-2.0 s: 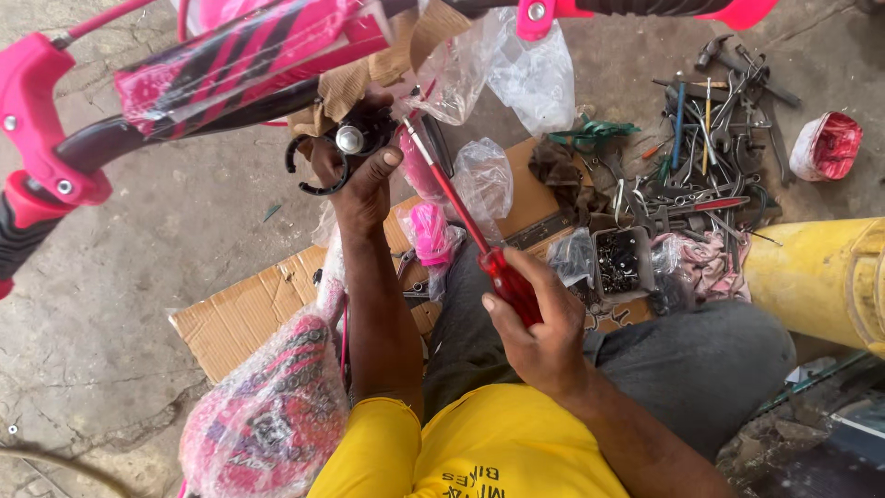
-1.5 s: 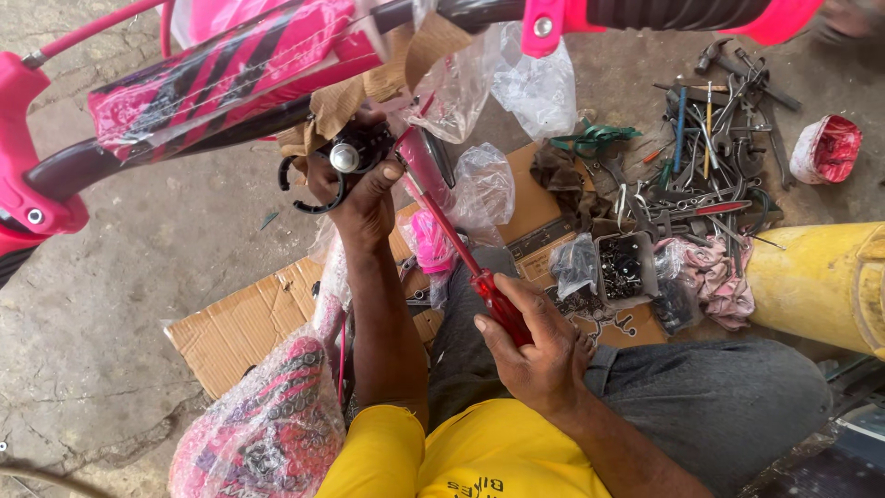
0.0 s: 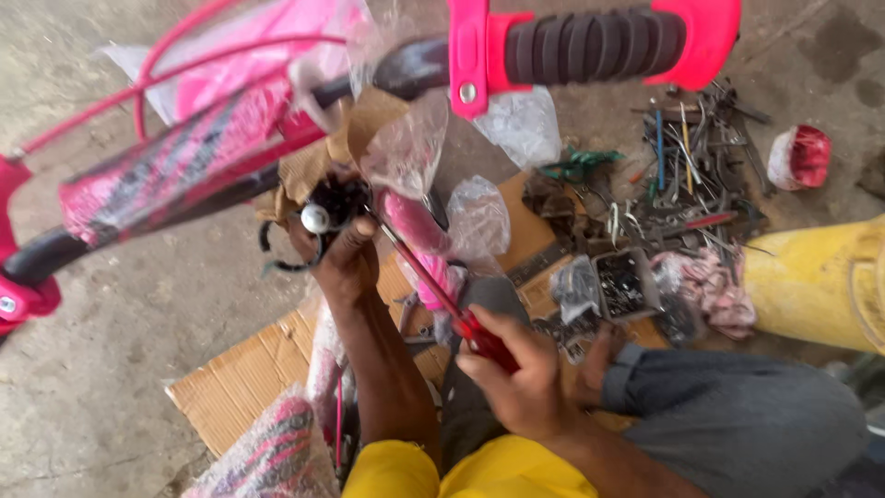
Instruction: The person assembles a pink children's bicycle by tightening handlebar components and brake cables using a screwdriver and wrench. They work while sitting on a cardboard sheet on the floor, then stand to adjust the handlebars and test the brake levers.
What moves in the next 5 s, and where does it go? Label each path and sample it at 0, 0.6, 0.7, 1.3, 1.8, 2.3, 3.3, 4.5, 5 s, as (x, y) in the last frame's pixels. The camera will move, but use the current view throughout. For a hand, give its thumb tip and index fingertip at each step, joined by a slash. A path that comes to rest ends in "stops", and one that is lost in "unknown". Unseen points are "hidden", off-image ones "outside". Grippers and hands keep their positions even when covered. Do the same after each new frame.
pink children's bicycle: (329, 311) (326, 317) (326, 317) (325, 320) (324, 321) (325, 328) stops
red-handled screwdriver: (454, 307) (453, 303) (462, 297) (445, 302) (447, 284) (449, 302) (457, 297) (472, 281) (462, 301)
left hand: (369, 225)/(322, 172) (371, 227)/(331, 173) (372, 228)/(334, 176) (368, 221)/(330, 174) (367, 216)/(330, 173) (360, 225)/(319, 178) (374, 219)/(341, 173) stops
right hand: (479, 355)/(471, 322) (479, 356)/(478, 318) (499, 342)/(475, 313) (472, 348)/(473, 305) (477, 322)/(470, 304) (499, 322)/(455, 311) (508, 320)/(463, 313) (482, 328)/(483, 290) (477, 355)/(489, 308)

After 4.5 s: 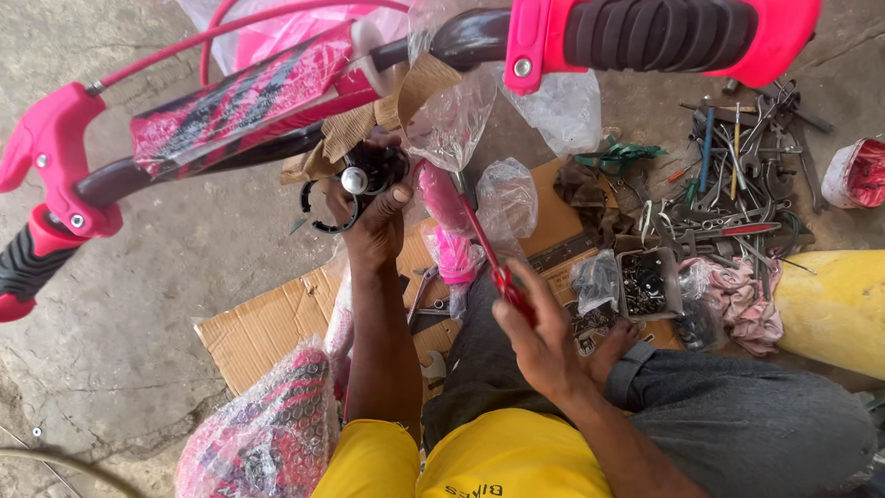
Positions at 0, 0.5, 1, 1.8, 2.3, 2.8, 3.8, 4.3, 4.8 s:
pink children's bicycle: (343, 284) (344, 288) (346, 291) (366, 301) (371, 306) (360, 302) (343, 309) (357, 317) (357, 317)
red-handled screwdriver: (494, 260) (481, 278) (476, 272) (453, 284) (457, 284) (560, 196) (598, 235) stops
pink water bottle: (455, 255) (455, 255) (455, 255) (455, 255) (455, 255) (455, 255) (428, 239) (434, 243) (461, 259)
left hand: (407, 194)/(377, 140) (409, 194)/(381, 142) (410, 192)/(381, 141) (388, 200)/(359, 147) (370, 191)/(330, 135) (300, 165)/(294, 121) (317, 171)/(280, 145) (437, 280)/(420, 256) (465, 280)/(450, 233)
right hand: (499, 307)/(504, 270) (491, 331)/(508, 287) (486, 324)/(504, 283) (482, 329)/(475, 293) (503, 301)/(449, 299) (549, 217)/(541, 198) (420, 269)/(436, 217) (453, 273)/(456, 234) (469, 278)/(450, 253)

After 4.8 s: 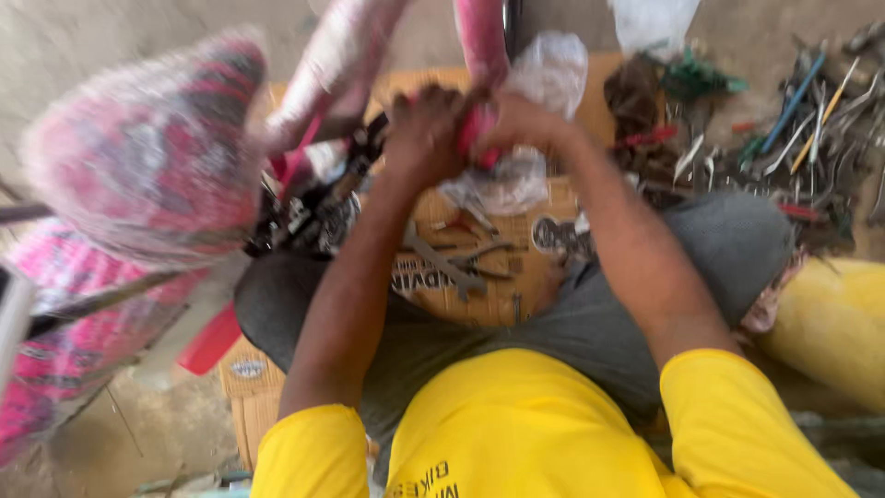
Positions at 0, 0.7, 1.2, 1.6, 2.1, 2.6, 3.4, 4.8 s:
pink water bottle: (477, 134) (450, 47) (480, 37) (488, 88) (481, 104) (467, 49) outside outside
black bottle cap: hidden (463, 139) outside outside outside outside outside outside
left hand: (473, 155)/(476, 90) (460, 104)/(402, 4) (484, 85)/outside (495, 119)/(490, 54) (500, 117)/(486, 72) (477, 89)/(430, 11) outside outside
right hand: (479, 151)/(467, 120) (461, 162)/(455, 141) outside (538, 9)/outside (491, 21)/(468, 15) (475, 11)/outside unknown

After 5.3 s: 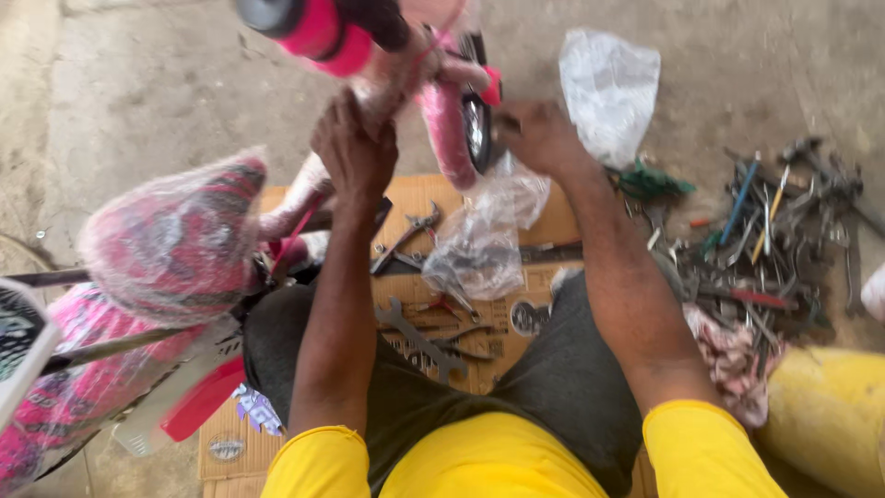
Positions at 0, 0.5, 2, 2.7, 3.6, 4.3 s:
pink children's bicycle: (315, 180) (305, 198) (266, 219) stops
large clear plastic bag: (608, 91) hidden (432, 385) (369, 240) outside (19, 446)
left hand: (386, 124)/(345, 86) (369, 139)/(329, 92) (448, 250)/(462, 237) (363, 236)/(363, 222) (49, 451)/(35, 430) outside

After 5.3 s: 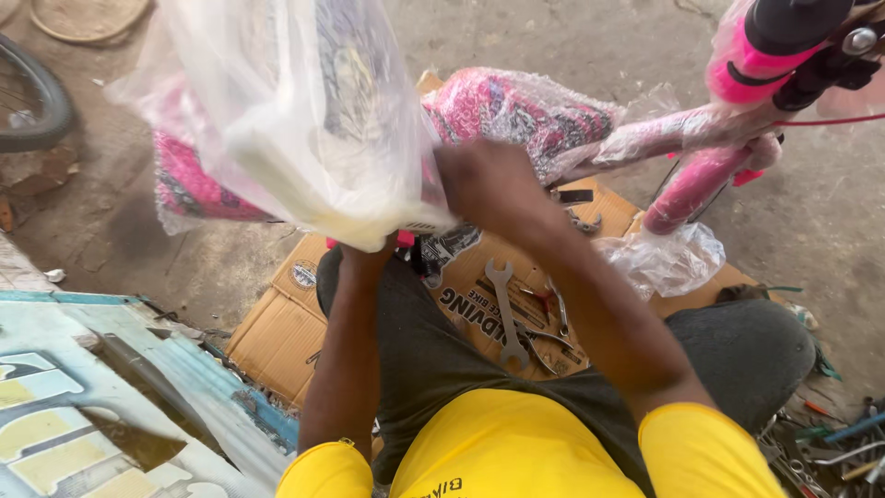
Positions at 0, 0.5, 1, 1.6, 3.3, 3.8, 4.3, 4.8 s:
pink children's bicycle: (608, 145) (608, 145) (608, 145) (608, 145) hidden (615, 108) (643, 76) (580, 63)
large clear plastic bag: (297, 118) (311, 122) (287, 126) (297, 94) (750, 52) stops
left hand: (366, 170)/(383, 185) (326, 137)/(351, 160) (186, 192)/(221, 192) (367, 182)/(356, 183) unknown
right hand: (432, 168)/(445, 172) (437, 234)/(434, 229) (385, 273)/(380, 275) (458, 224)/(452, 198) (790, 284)/(829, 273) (807, 177)/(845, 164) unknown

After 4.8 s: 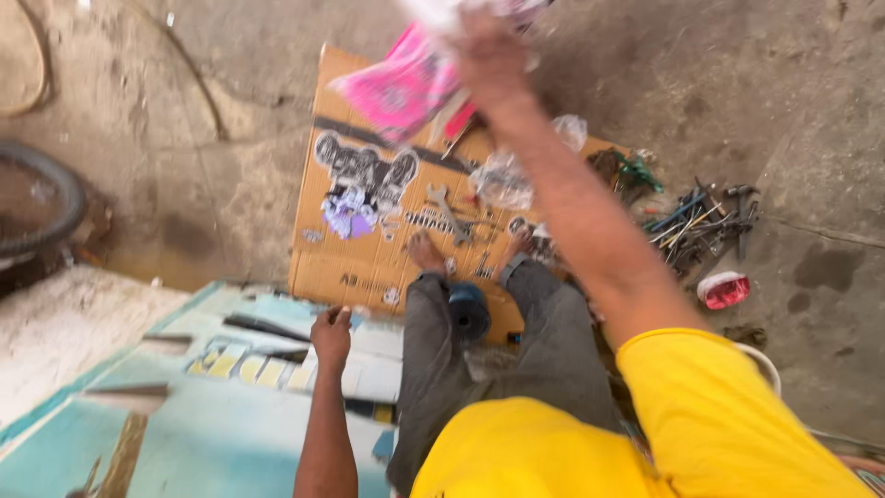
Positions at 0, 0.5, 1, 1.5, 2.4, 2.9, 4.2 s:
pink children's bicycle: (436, 48) (521, 15) outside outside outside outside outside
left hand: (351, 299)/(346, 298) (305, 311)/(301, 313) (244, 252)/(242, 254) (165, 75)/(165, 81) outside outside outside
right hand: (442, 37)/(445, 12) (569, 38)/(596, 10) outside outside outside outside outside

